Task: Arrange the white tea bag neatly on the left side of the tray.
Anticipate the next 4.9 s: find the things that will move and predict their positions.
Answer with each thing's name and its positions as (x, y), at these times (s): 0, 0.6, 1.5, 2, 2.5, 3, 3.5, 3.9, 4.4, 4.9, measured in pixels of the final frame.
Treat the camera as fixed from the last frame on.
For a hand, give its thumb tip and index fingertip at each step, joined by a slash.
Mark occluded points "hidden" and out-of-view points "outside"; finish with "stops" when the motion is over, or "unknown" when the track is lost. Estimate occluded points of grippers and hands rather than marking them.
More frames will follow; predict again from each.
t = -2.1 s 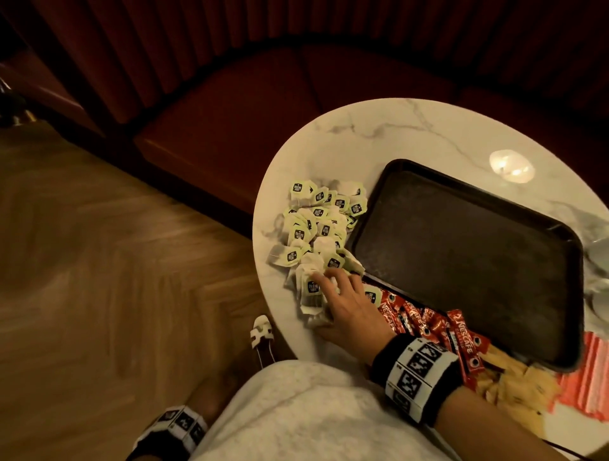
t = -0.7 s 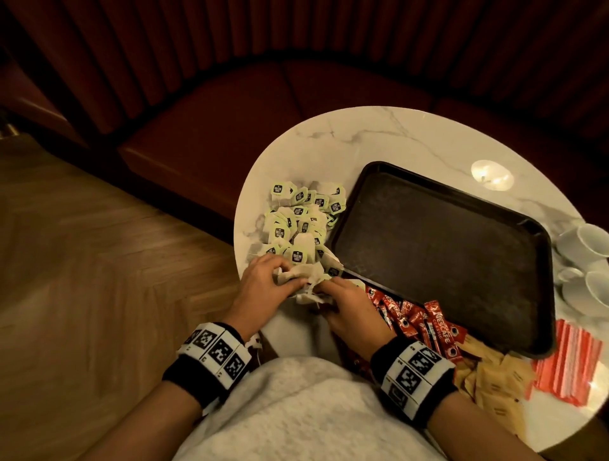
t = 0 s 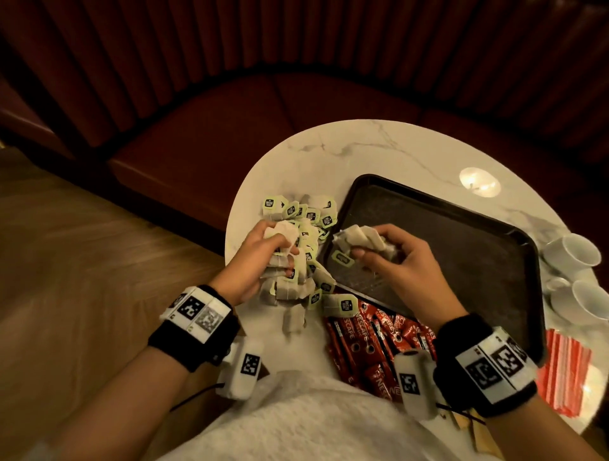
bunch of white tea bags: (284, 249) (326, 259) (322, 251) (340, 253) (329, 251) (327, 248) (328, 242) (332, 236) stops
white tea bag with green tag: hidden hidden (376, 264) (370, 257) (350, 228) (361, 224) (370, 223) (371, 225) stops
white tea bag with green tag: hidden hidden hidden hidden (351, 272) (351, 271) (356, 266) (364, 292) stops
left hand: (288, 240)/(289, 228) (346, 216)/(356, 231) (339, 238)/(339, 222) (371, 259)/(368, 234) (346, 241)/(349, 229) (350, 239)/(352, 223) (353, 226)/(352, 215) (355, 225)/(353, 206) (366, 222)/(358, 205) (361, 225)/(356, 206)
right hand: (357, 252)/(355, 237) (334, 263)/(324, 237) (370, 236)/(364, 224) (368, 224)/(365, 199) (368, 240)/(363, 219) (373, 240)/(367, 235) (380, 237)/(368, 226) (378, 242)/(373, 225) (395, 238)/(380, 232) (375, 246)/(363, 237)

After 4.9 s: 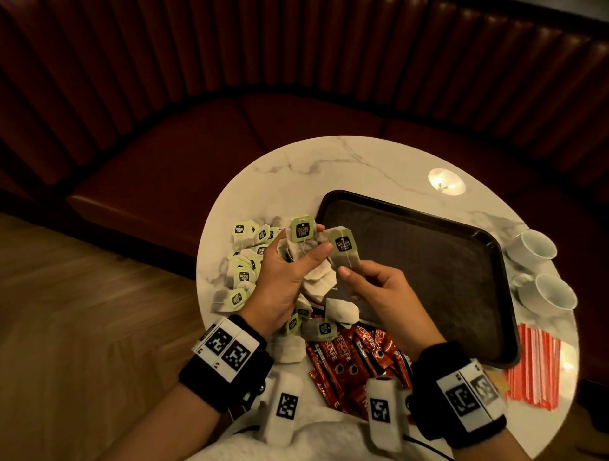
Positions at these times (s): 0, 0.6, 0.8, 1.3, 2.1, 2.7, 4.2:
bunch of white tea bags: (308, 259) (309, 260) (305, 258) (316, 270) (309, 254) (317, 258) (314, 244)
white tea bag with green tag: (342, 247) (341, 241) (352, 237) (340, 251) (334, 234) (345, 241) (344, 228)
left hand: (328, 249)/(322, 230) (332, 256)/(325, 236) (331, 251)/(321, 233) (340, 269)/(332, 247) (333, 247)/(326, 240) (340, 255)/(339, 241) (337, 233)/(330, 223)
right hand: (344, 268)/(332, 259) (359, 258)/(349, 250) (365, 256)/(357, 245) (355, 252)/(348, 242) (354, 229)/(342, 227) (354, 224)/(347, 224) (353, 242)/(343, 233)

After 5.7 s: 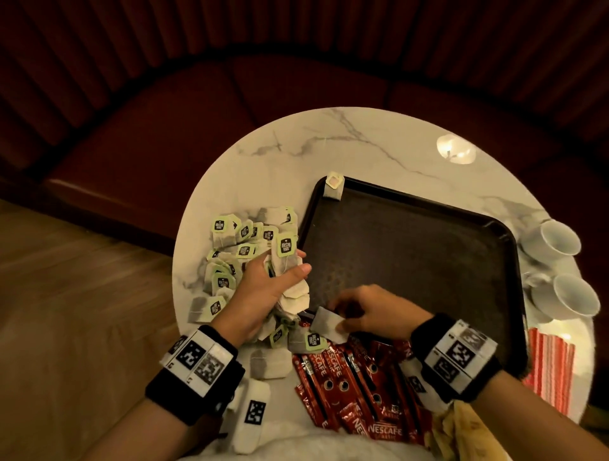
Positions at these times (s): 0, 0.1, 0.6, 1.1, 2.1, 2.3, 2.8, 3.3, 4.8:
bunch of white tea bags: (289, 272) (290, 272) (302, 273) (302, 268) (294, 258) (299, 260) (305, 269) (310, 271) (316, 272)
white tea bag with green tag: (329, 324) (332, 322) (336, 272) (338, 253) (325, 236) (331, 243) (341, 257) (347, 261) (355, 275)
left hand: (307, 265)/(304, 254) (308, 266)/(306, 255) (324, 269)/(321, 249) (326, 259)/(318, 236) (313, 245)/(305, 225) (319, 250)/(313, 230) (334, 258)/(323, 245) (335, 261)/(334, 242) (342, 258)/(343, 246)
right hand: (335, 327)/(325, 311) (338, 322)/(330, 311) (351, 274)/(344, 268) (346, 261)/(347, 243) (344, 270)/(335, 258) (344, 269)/(333, 253) (366, 250)/(356, 233) (374, 247)/(360, 233) (366, 256)/(361, 242)

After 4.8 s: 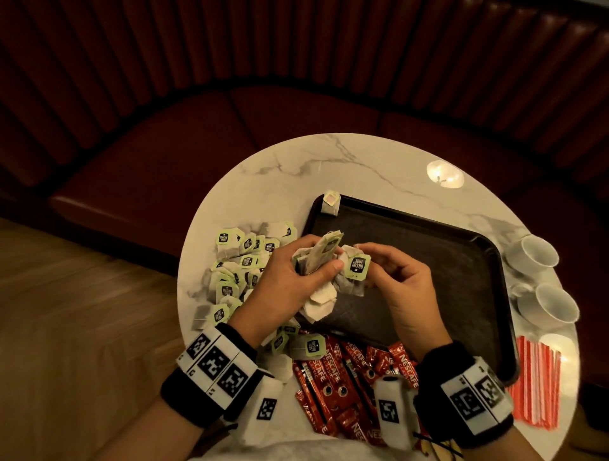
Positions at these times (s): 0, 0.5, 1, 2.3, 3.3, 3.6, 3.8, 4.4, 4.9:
bunch of white tea bags: (317, 275) (311, 268) (302, 267) (288, 261) (272, 267) (276, 264) (274, 265) (276, 267) (285, 275)
white tea bag with green tag: (353, 270) (346, 256) (336, 255) (339, 222) (326, 214) stops
left hand: (341, 262)/(341, 251) (331, 253)/(328, 241) (321, 251)/(316, 239) (300, 249)/(299, 244) (281, 255)/(281, 254) (285, 253)/(285, 249) (283, 254)/(283, 250) (284, 254)/(284, 251) (296, 264)/(295, 263)
right hand: (362, 260)/(357, 248) (363, 265)/(345, 251) (349, 273)/(339, 256) (343, 237)/(343, 231) (334, 215)/(340, 213) (331, 223)/(334, 220) (329, 225)/(330, 223) (325, 211)/(333, 203) (317, 221)/(326, 205)

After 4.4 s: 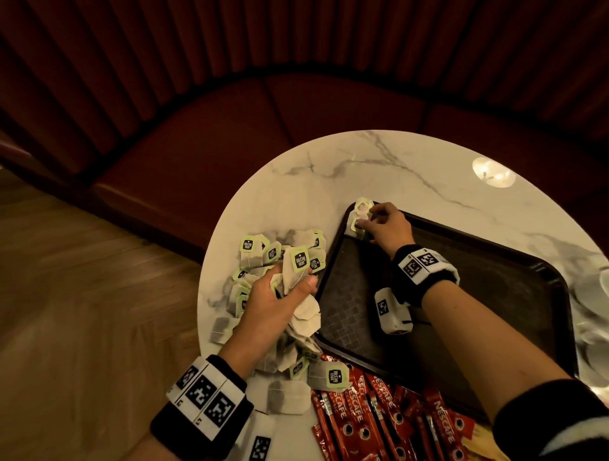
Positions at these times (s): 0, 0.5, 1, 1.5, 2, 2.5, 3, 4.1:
bunch of white tea bags: (300, 289) (309, 298) (300, 279) (308, 281) (314, 291) (313, 292) (316, 289) (313, 280)
white tea bag with green tag: hidden hidden (311, 293) (341, 288) (337, 277) (341, 276) (349, 282) (349, 278)
left hand: (310, 276)/(310, 271) (322, 288)/(322, 286) (310, 261)/(316, 260) (319, 273)/(334, 269) (334, 288)/(333, 269) (331, 295)/(332, 273) (346, 303)/(342, 280) (330, 263)/(340, 263)
right hand: (358, 221)/(368, 212) (348, 231)/(359, 213) (324, 324)/(311, 299) (346, 289)/(332, 279) (354, 274)/(345, 259) (352, 290)/(348, 271) (353, 289)/(348, 263) (363, 321)/(359, 304)

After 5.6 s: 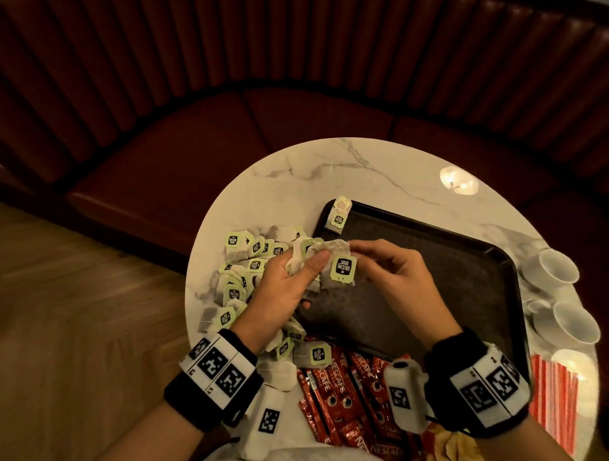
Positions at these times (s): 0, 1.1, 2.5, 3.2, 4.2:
bunch of white tea bags: (304, 262) (308, 254) (289, 268) (290, 256) (297, 250)
white tea bag with green tag: (339, 264) (340, 260) (332, 233) (332, 229) hidden
white tea bag with green tag: hidden hidden (301, 274) (308, 257) (329, 244)
left hand: (325, 250)/(331, 253) (328, 246)/(332, 249) (304, 259)/(305, 261) (304, 241)/(311, 243) (330, 259)/(325, 247)
right hand: (353, 256)/(342, 244) (354, 272)/(344, 265) (338, 241)/(339, 241) (317, 261)/(310, 260) (345, 261)/(340, 246)

